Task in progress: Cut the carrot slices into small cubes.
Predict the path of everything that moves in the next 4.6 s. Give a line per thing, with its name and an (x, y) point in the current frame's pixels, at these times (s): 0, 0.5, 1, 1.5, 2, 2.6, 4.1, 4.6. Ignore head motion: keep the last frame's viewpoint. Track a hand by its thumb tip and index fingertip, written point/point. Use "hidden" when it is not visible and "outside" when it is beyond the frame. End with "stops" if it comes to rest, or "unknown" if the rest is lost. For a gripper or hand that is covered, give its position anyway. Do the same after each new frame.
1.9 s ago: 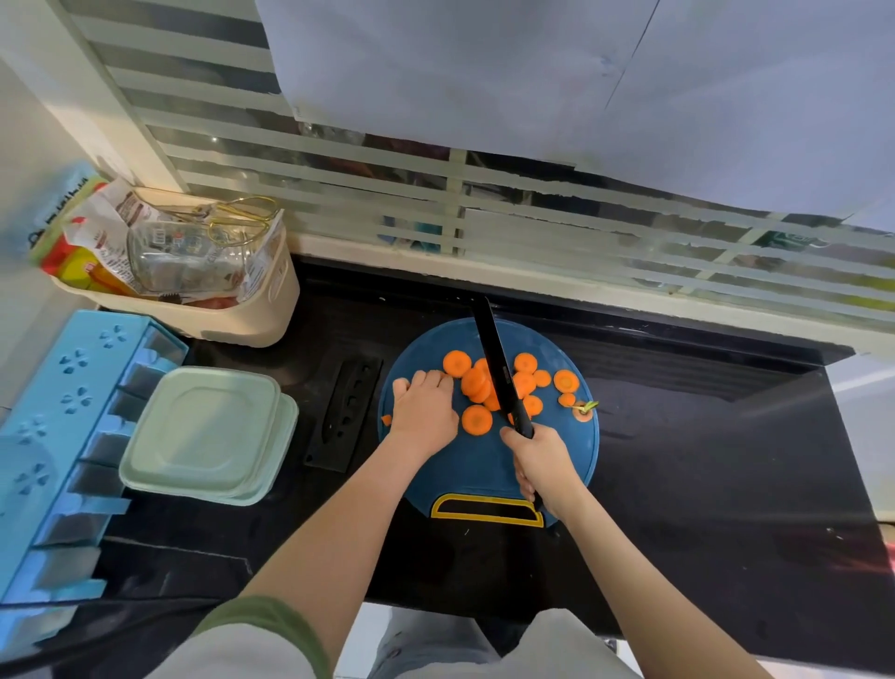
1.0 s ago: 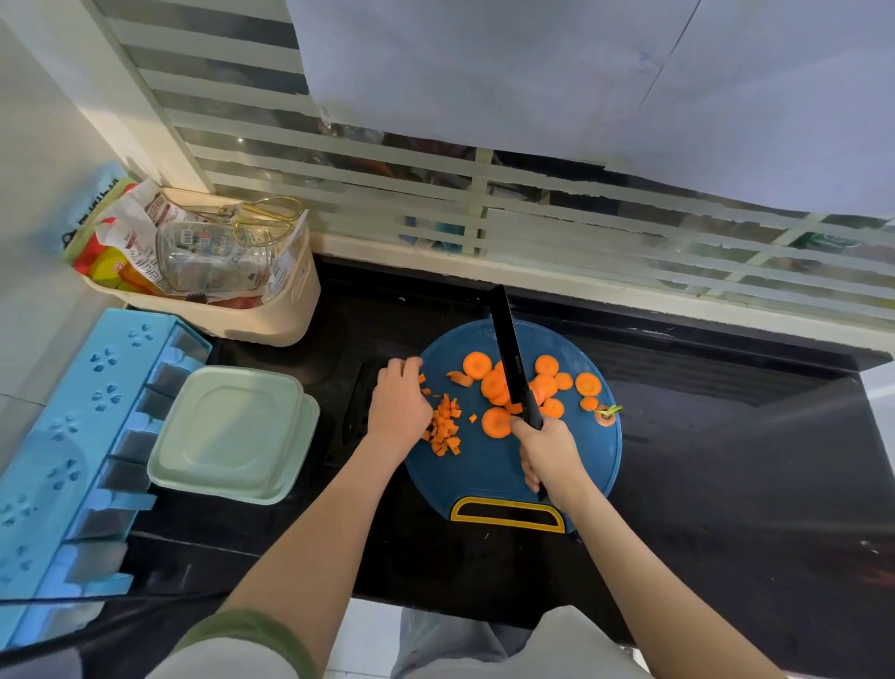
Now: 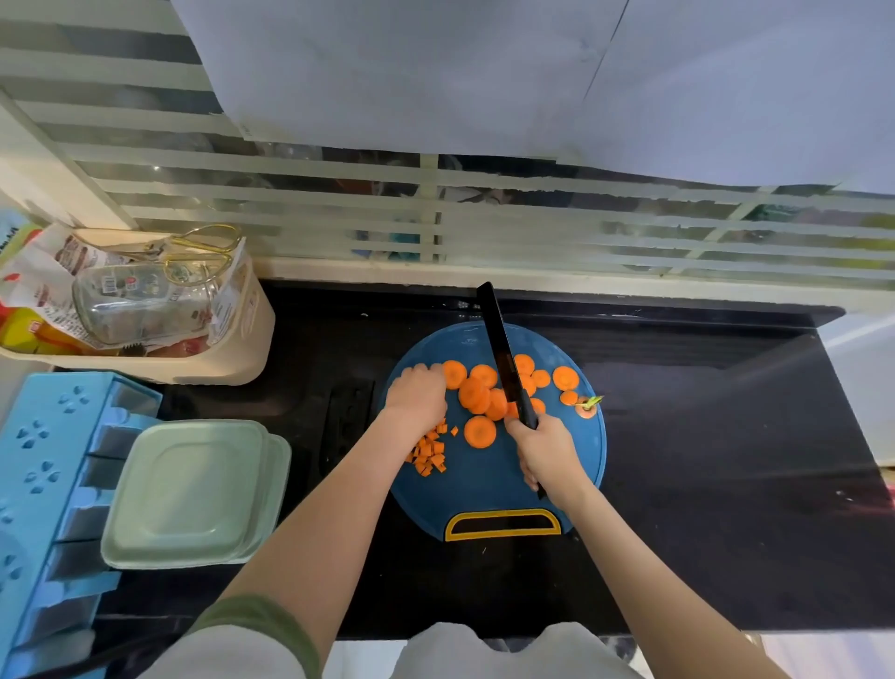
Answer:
black kitchen knife: (512, 379) (564, 399) (606, 459) (626, 429) (643, 401) (664, 403) (614, 458) (594, 473)
carrot top with green stem: (586, 407) (586, 407) (586, 407) (586, 407) (595, 405) (634, 436) stops
small round carrot tip: (569, 398) (569, 398) (569, 398) (569, 398) (592, 408) (619, 420) (622, 427) (622, 427)
left hand: (436, 387)/(432, 370) (512, 426)/(510, 423) (542, 455)/(534, 460) (555, 432)/(548, 402) (594, 409)/(572, 370) (608, 405)/(603, 388) (559, 454)/(560, 439) (560, 451)/(561, 444)
right hand: (509, 412)/(518, 436) (554, 439)/(565, 463) (601, 503)/(609, 526) (613, 468)/(607, 482) (632, 437)/(644, 458) (652, 438)/(656, 455) (609, 499)/(609, 518) (590, 517)/(590, 535)

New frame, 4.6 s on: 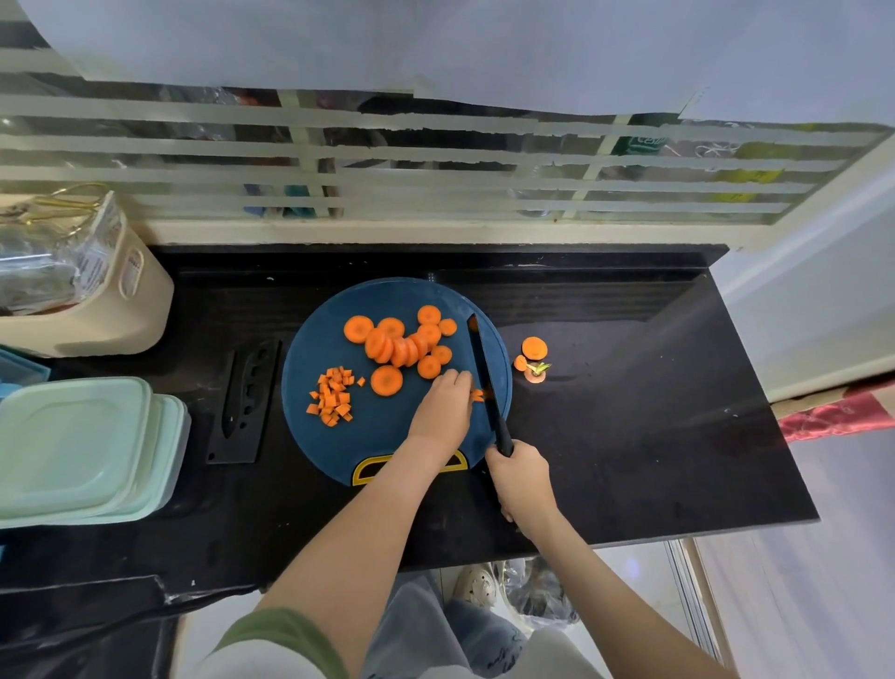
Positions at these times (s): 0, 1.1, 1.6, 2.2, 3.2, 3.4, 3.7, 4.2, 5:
black kitchen knife: (492, 405) (486, 394) (480, 393) (509, 385) (504, 379) (500, 373) (443, 371) (465, 360) (550, 362)
left hand: (466, 391)/(468, 385) (460, 390)/(460, 392) (458, 393)/(461, 397) (469, 388)/(468, 371) (456, 396)/(463, 364) (428, 385)/(429, 364) (352, 383)/(346, 376) (367, 371)/(384, 346) (496, 382)/(494, 369)
right hand: (491, 447)/(489, 462) (486, 444)/(483, 452) (479, 441)/(478, 448) (505, 433)/(517, 446) (499, 419)/(503, 434) (493, 412)/(494, 428) (441, 408)/(441, 427) (459, 395)/(459, 415) (538, 401)/(541, 419)

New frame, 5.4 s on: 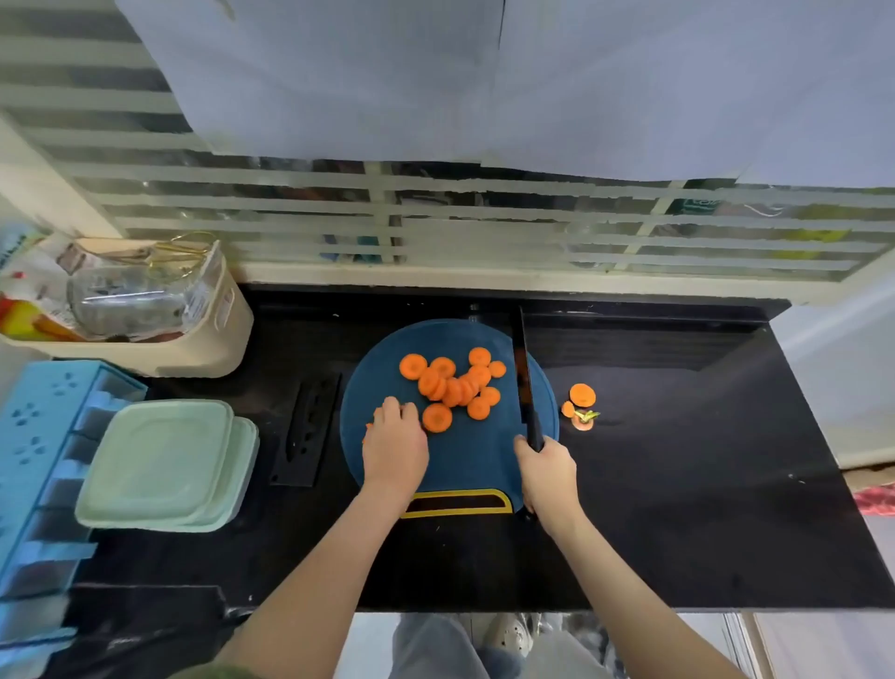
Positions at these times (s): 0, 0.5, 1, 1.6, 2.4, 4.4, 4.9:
black kitchen knife: (526, 400) (531, 408) (557, 421) (545, 440) (541, 446) (533, 428) (532, 425)
large round carrot slice: (436, 417) (435, 417) (515, 428) (527, 432) stops
left hand: (417, 431)/(409, 424) (441, 421)/(418, 398) (522, 438)/(496, 406) (516, 422)/(509, 426) (514, 419)/(506, 422) (508, 434)/(506, 425) (505, 420)/(509, 427)
right hand: (518, 436)/(521, 457) (522, 445)/(522, 465) (551, 461)/(557, 477) (543, 484)/(538, 494) (536, 489)/(528, 497) (524, 476)/(523, 478) unknown

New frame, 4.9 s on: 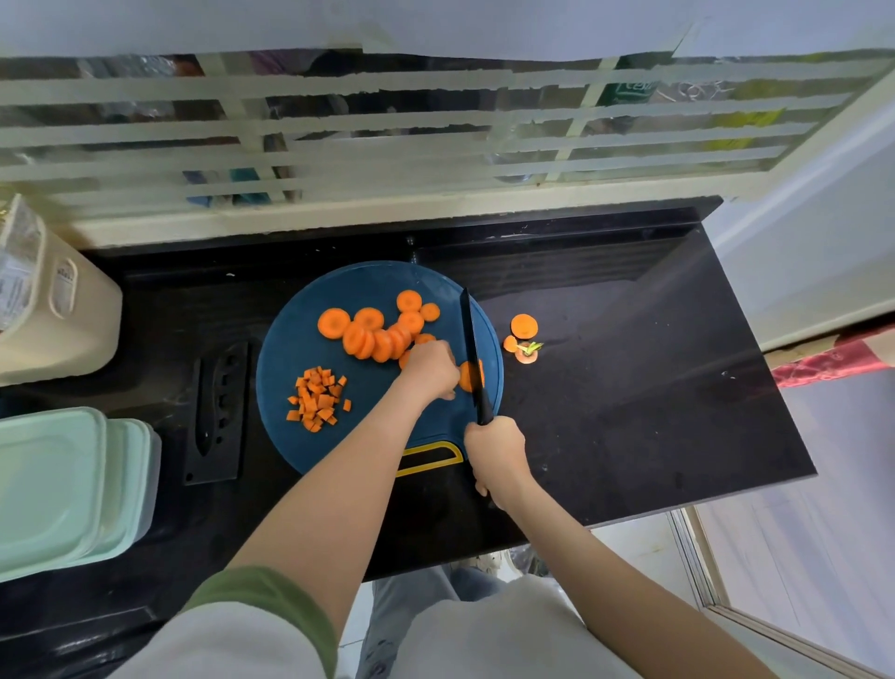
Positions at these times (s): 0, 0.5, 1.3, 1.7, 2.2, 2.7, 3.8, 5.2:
black kitchen knife: (479, 367) (478, 363) (469, 373) (492, 359) (496, 360) (509, 363) (514, 332) (522, 343)
left hand: (450, 365)/(455, 372) (456, 366)/(460, 373) (448, 395)/(451, 371) (439, 356)/(448, 348) (451, 317)/(477, 343) (436, 369)/(438, 364) (409, 375)/(402, 339) (469, 370)/(488, 350)

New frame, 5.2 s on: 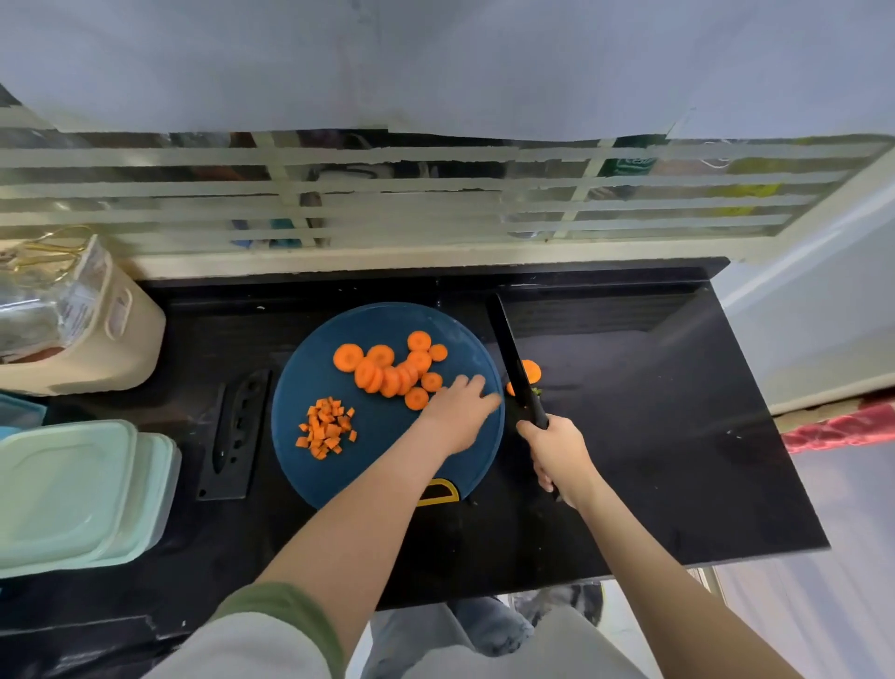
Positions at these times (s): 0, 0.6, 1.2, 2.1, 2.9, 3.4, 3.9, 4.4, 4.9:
black kitchen knife: (522, 386) (506, 401) (494, 411) (492, 410) (483, 412) (481, 404) (477, 409) stops
left hand: (470, 409)/(490, 391) (456, 418)/(448, 397) (460, 419)/(455, 393) (462, 415)/(460, 392) (463, 407)/(459, 392) (462, 413)/(459, 400) (457, 402)/(455, 401) (447, 408)/(453, 414) (450, 402)/(453, 408)
right hand: (523, 426)/(528, 438) (509, 437)/(508, 446) (496, 449)/(498, 460) (494, 450)/(494, 461) (482, 454)/(481, 463) (478, 449)/(482, 455) (477, 457)/(473, 467) stops

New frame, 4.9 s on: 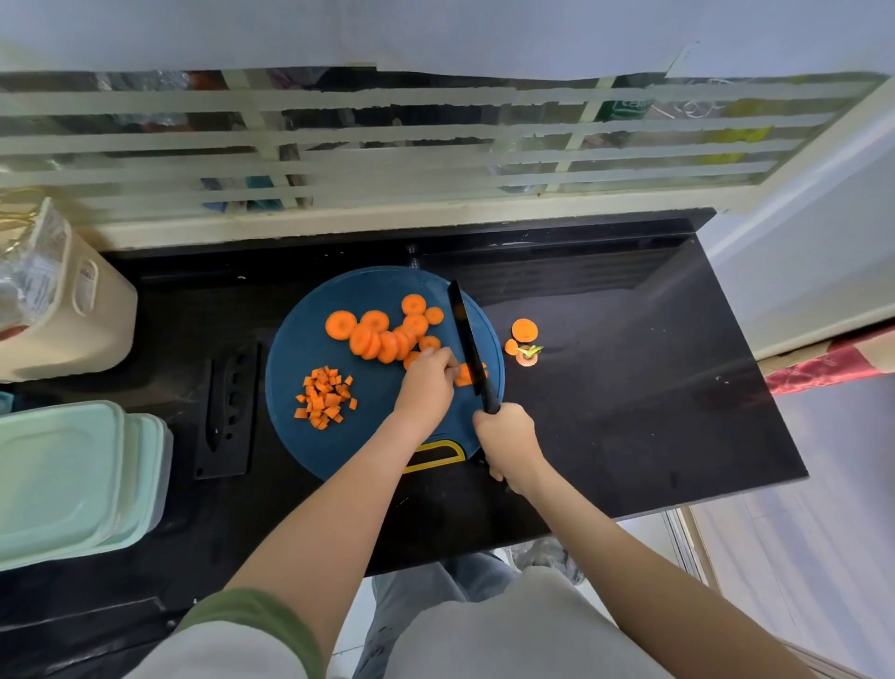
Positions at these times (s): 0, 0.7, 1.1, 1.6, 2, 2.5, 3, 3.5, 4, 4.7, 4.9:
black kitchen knife: (475, 370) (469, 362) (471, 373) (471, 383) (471, 370) (478, 364) (454, 357) (417, 352) (488, 347) (513, 364) (507, 366)
large round carrot slice: (470, 374) (471, 376) (470, 375) (470, 375) (470, 375) (470, 375) (470, 375) (470, 375) (470, 375) (459, 397) (455, 403)
left hand: (450, 366)/(454, 373) (450, 371)/(456, 379) (443, 370)/(446, 366) (442, 375)/(447, 369) (447, 379)/(450, 373) (450, 326)/(468, 333) (364, 351)/(371, 356) (329, 362)/(335, 358) (421, 370)/(428, 336) (467, 381)/(483, 352) (449, 402)/(457, 368)
right hand: (481, 417)/(481, 424) (474, 397)/(476, 409) (478, 422)/(477, 430) (474, 433)/(476, 436) (469, 414)/(474, 420) (470, 411)/(501, 428) (447, 401)/(471, 422) (423, 396)/(437, 418) (488, 383)/(492, 403) (517, 401)/(520, 416) (508, 403)/(512, 419)

